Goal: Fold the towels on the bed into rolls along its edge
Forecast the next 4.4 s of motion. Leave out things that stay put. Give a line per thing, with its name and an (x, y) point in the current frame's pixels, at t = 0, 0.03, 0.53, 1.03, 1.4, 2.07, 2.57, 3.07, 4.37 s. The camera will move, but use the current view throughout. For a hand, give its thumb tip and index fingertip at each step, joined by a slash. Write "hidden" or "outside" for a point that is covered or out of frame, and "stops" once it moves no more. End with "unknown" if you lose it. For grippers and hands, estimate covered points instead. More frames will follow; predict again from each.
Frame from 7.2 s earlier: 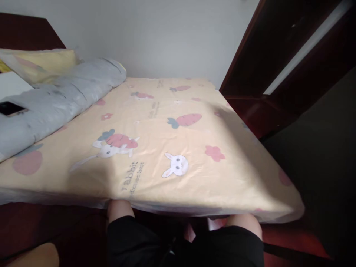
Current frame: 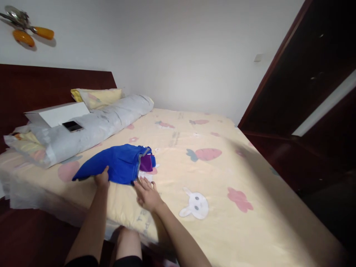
blue towel: hidden hidden (120, 165) (127, 156) (190, 195) (190, 195) (193, 193) (197, 214) (199, 208)
right hand: (139, 200)/(135, 181) (141, 201)/(137, 181) (198, 233)/(194, 211) (238, 246)/(228, 231) (203, 198)/(212, 176) (210, 178)/(209, 171) (217, 211)/(222, 216) unknown

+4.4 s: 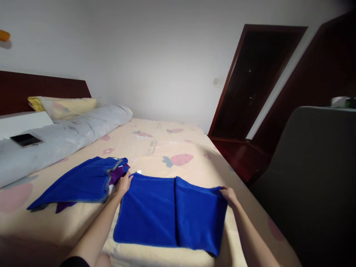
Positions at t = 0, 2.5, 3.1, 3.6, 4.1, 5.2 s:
blue towel: (173, 212) (180, 223) (178, 221) (176, 217) stops
right hand: (220, 189)/(218, 189) (266, 241)/(269, 250) (235, 198)/(234, 199) (234, 189)/(232, 188) (209, 190)/(210, 182) (186, 205)/(188, 192)

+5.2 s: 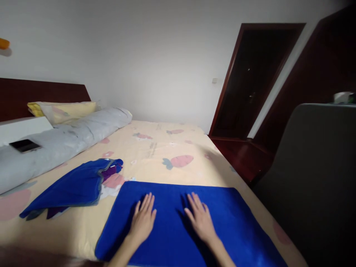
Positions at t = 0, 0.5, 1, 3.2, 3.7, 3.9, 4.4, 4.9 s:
blue towel: (179, 222) (179, 222) (179, 222) hidden (164, 180) (166, 184) (167, 182) (167, 173)
left hand: (153, 210)/(154, 196) (123, 235)/(125, 217) (127, 216)/(131, 200) unknown
right hand: (186, 210)/(188, 196) (228, 238)/(228, 220) (234, 224)/(234, 208) unknown

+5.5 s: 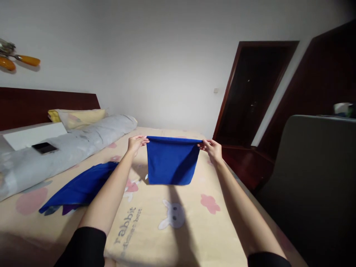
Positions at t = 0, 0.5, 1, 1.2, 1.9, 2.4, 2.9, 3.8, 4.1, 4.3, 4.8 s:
blue towel: (172, 160) (170, 196) (169, 216) (169, 215) (169, 215) (169, 215) (169, 215) (170, 216) (171, 210) (170, 208) (170, 206)
left hand: (149, 136)/(146, 138) (139, 211)/(138, 213) (134, 248)/(132, 251) (159, 226)/(162, 217) (154, 209)/(158, 196) (156, 186)/(154, 179) (164, 226)/(168, 210) (129, 249)/(140, 243) (135, 230)/(140, 228) (138, 221)/(142, 218) (156, 236)/(165, 220)
right hand: (202, 139)/(203, 142) (205, 214)/(204, 220) (204, 246)/(208, 257) (179, 229)/(177, 217) (179, 211)/(179, 197) (182, 189)/(185, 183) (167, 228)/(165, 212) unknown

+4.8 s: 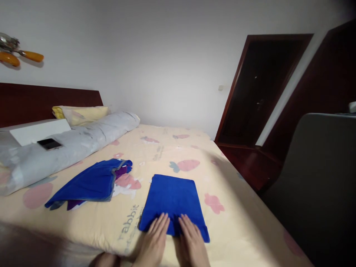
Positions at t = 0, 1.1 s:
left hand: (159, 234)/(168, 219) (136, 229)/(149, 220)
right hand: (184, 235)/(179, 219) (204, 240)/(200, 231)

